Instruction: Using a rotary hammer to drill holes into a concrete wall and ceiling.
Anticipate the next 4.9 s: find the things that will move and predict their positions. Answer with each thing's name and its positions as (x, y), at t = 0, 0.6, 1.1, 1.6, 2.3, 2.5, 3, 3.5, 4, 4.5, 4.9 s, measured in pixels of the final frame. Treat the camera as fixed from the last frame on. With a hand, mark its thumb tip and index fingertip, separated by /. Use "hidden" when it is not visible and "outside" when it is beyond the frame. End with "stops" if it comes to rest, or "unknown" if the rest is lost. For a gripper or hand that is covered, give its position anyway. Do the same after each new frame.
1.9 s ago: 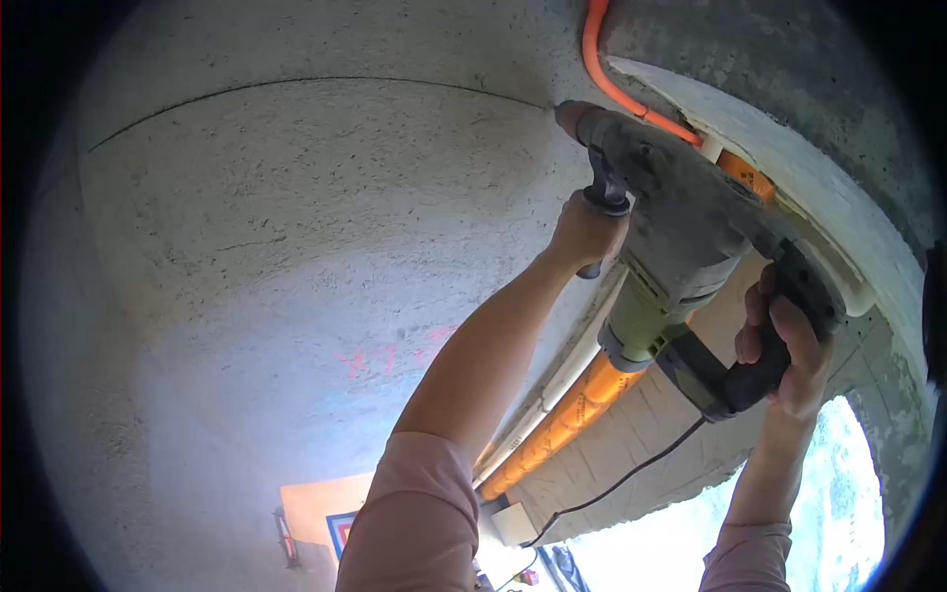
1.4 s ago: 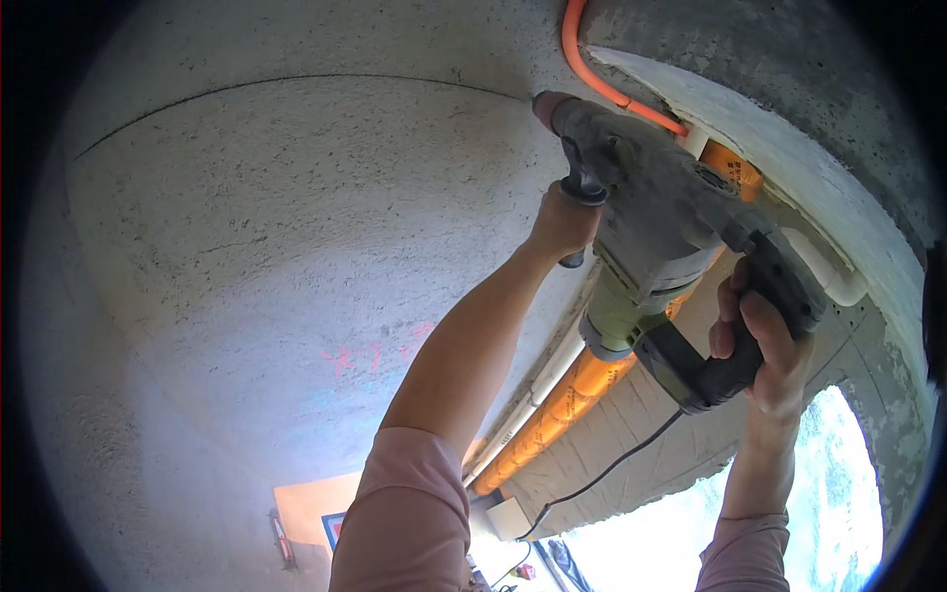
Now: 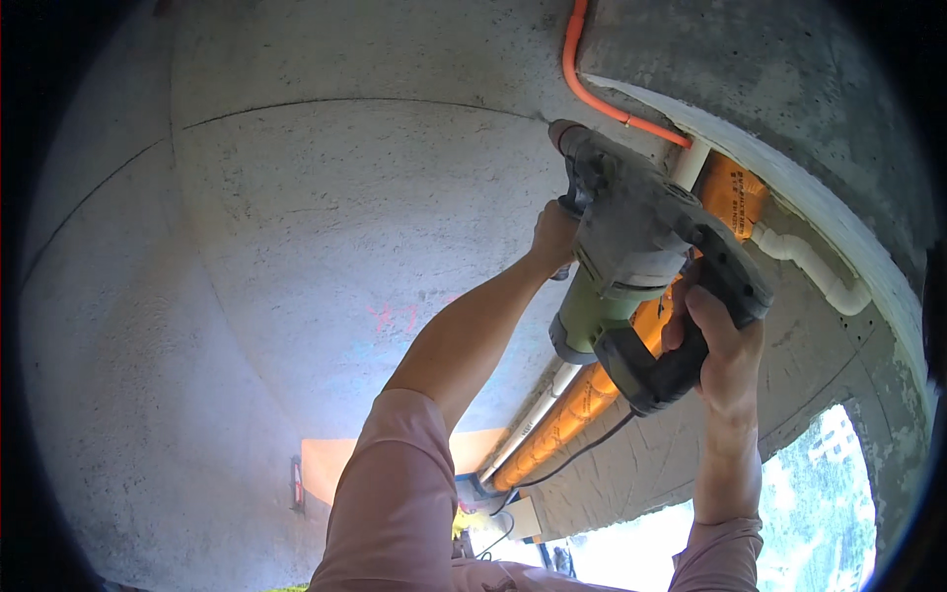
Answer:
green and grey corded rotary hammer: (633, 249) (530, 280) (424, 241) (439, 249) (453, 220) (451, 215) (427, 232) (308, 250) (290, 254) (318, 243) (310, 238)
left hand: (599, 218)/(584, 218) (462, 211)/(492, 204) (384, 179)/(419, 171) (398, 190)/(422, 184) (426, 183)/(440, 175) (437, 177)/(452, 170) (418, 197)/(422, 194) (315, 399)/(293, 336) (284, 347)/(266, 334) (375, 294)/(356, 306) (340, 292)/(329, 296)
right hand: (693, 292)/(681, 269) (572, 389)/(567, 339) (421, 337)/(426, 324) (429, 338)/(434, 322) (427, 301)/(432, 289) (377, 291)/(387, 269) (365, 305)/(376, 279) (260, 363)/(292, 315) (392, 269)/(392, 250) (333, 215)/(338, 218) (329, 211)/(331, 209)

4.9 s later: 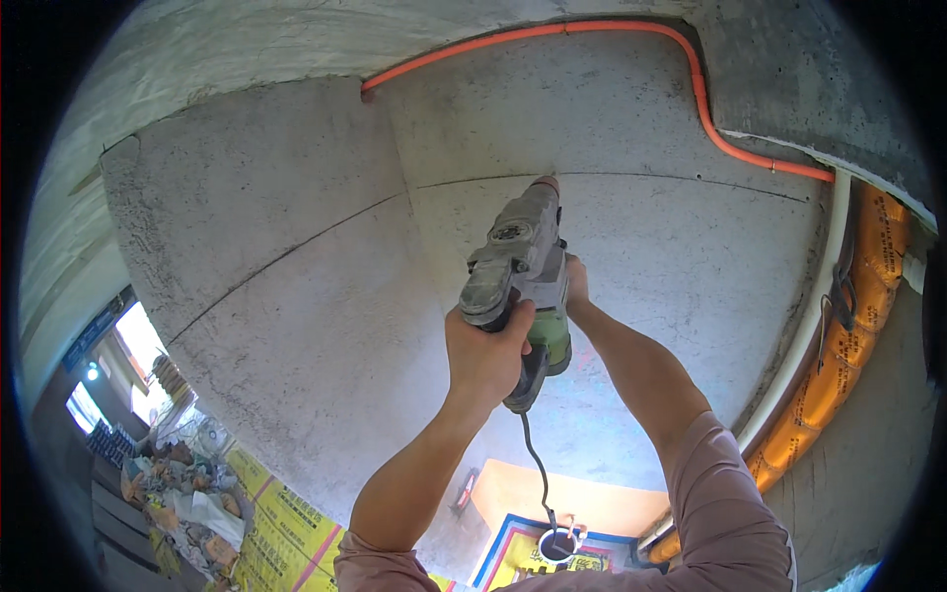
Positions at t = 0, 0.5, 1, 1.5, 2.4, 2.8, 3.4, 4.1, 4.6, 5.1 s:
green and grey corded rotary hammer: (521, 277) (514, 272) (505, 267) (502, 259) (498, 250) stops
left hand: (529, 304)/(522, 306) (533, 278)/(523, 281) (512, 289)/(508, 283) (506, 249)/(499, 249) (505, 237)/(498, 234) (508, 242)/(499, 240) (501, 232)/(495, 233) (507, 245)/(499, 240) (501, 238)/(494, 233) (510, 236)/(504, 238)
right hand: (541, 260)/(544, 260) (549, 261)/(545, 256) (531, 266)/(527, 259) (532, 259)/(535, 257) (524, 258)/(527, 257) (520, 257)/(523, 257) (516, 255)/(520, 255) stops

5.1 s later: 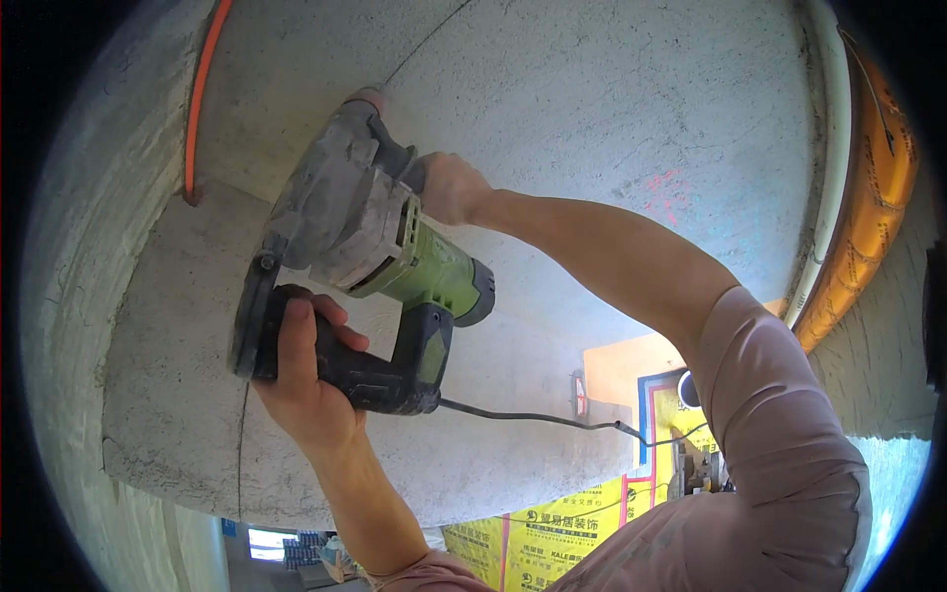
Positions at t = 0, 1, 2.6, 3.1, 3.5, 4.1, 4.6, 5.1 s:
green and grey corded rotary hammer: (360, 244) (358, 238) (373, 311) (338, 328) (337, 315) (339, 321) (313, 311) (313, 318)
left hand: (295, 299)/(304, 292) (295, 296)/(298, 289) (328, 422)/(314, 402) (300, 397)/(300, 395) (292, 380)/(294, 378) (306, 382)/(308, 379) (254, 370)/(258, 369) (250, 368)/(260, 367)
right hand: (416, 195)/(422, 187) (424, 192)/(428, 184) (424, 235)/(429, 222) (372, 265)/(378, 251) (371, 250)/(375, 237) (375, 251)/(373, 240) (356, 258)/(363, 240) (358, 249)/(358, 234)

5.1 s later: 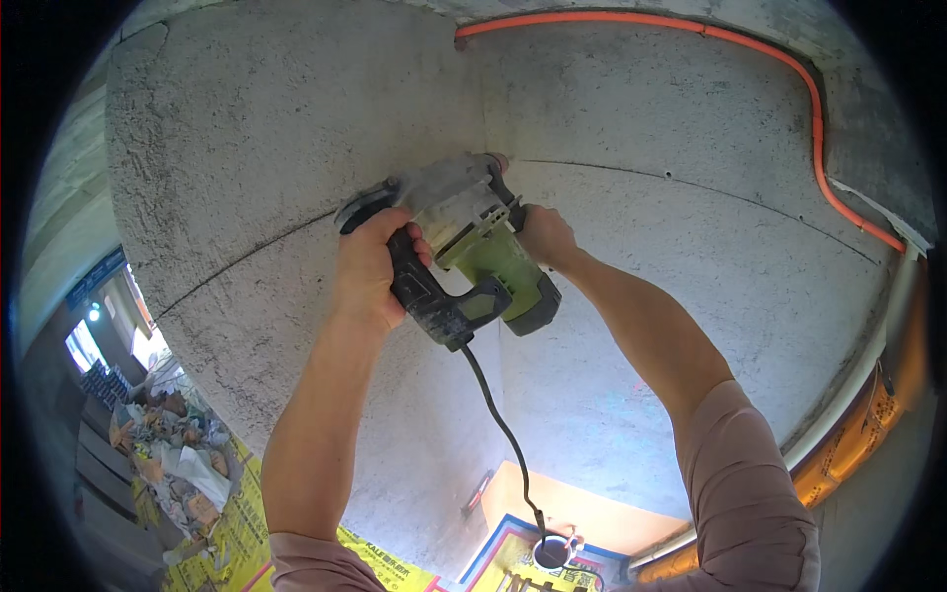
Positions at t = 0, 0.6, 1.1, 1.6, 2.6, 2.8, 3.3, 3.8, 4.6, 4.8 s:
green and grey corded rotary hammer: (459, 237) (459, 232) (459, 223) (473, 224) (475, 218) (470, 222) stops
left hand: (404, 201)/(407, 213) (404, 192)/(408, 206) (407, 174)/(411, 188) (425, 186)/(429, 196) stops
right hand: (520, 234)/(524, 224) (526, 243)/(528, 223) (527, 241)/(527, 223) (537, 233)/(540, 221) (545, 234)/(539, 220) (540, 237)/(536, 220) (544, 234)/(537, 220) (543, 232)/(537, 219) (532, 238)/(530, 224) (533, 237)/(530, 223)

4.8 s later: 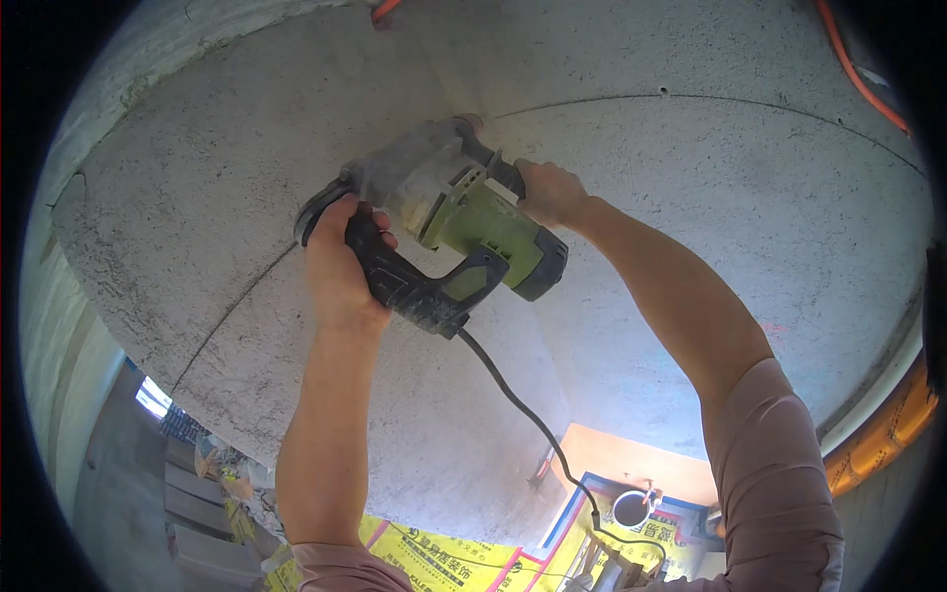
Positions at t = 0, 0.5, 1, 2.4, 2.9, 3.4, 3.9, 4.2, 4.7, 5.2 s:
green and grey corded rotary hammer: (432, 207) (435, 207) (438, 202) (441, 201) (443, 200) (442, 202) (463, 197) (448, 212) (481, 280) (634, 457)
left hand: (349, 198)/(360, 208) (353, 200)/(363, 210) (362, 188)/(371, 198) (367, 190)/(376, 199) (373, 184)/(382, 193) (377, 187)/(386, 197) (367, 188)/(381, 191) (348, 211)/(361, 214) (382, 277)/(397, 286) (634, 451)/(615, 422)
right hand: (528, 200)/(523, 184) (526, 200)/(523, 185) (527, 200)/(522, 182) (529, 198)/(524, 180) (528, 196)/(526, 176) (527, 197)/(525, 179) (532, 181)/(541, 166) (530, 193)/(541, 174) (535, 270)/(545, 265) (643, 472)/(640, 467)

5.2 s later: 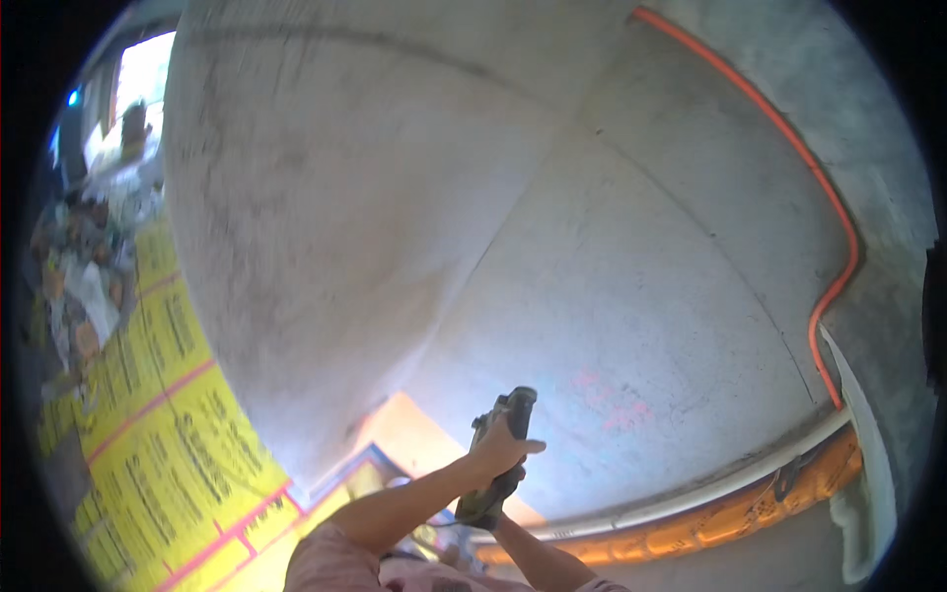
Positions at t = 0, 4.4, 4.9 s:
green and grey corded rotary hammer: (500, 451) (421, 562) (402, 557)
right hand: (484, 468)/(478, 464) (445, 581)/(438, 565) (434, 572)/(427, 559)

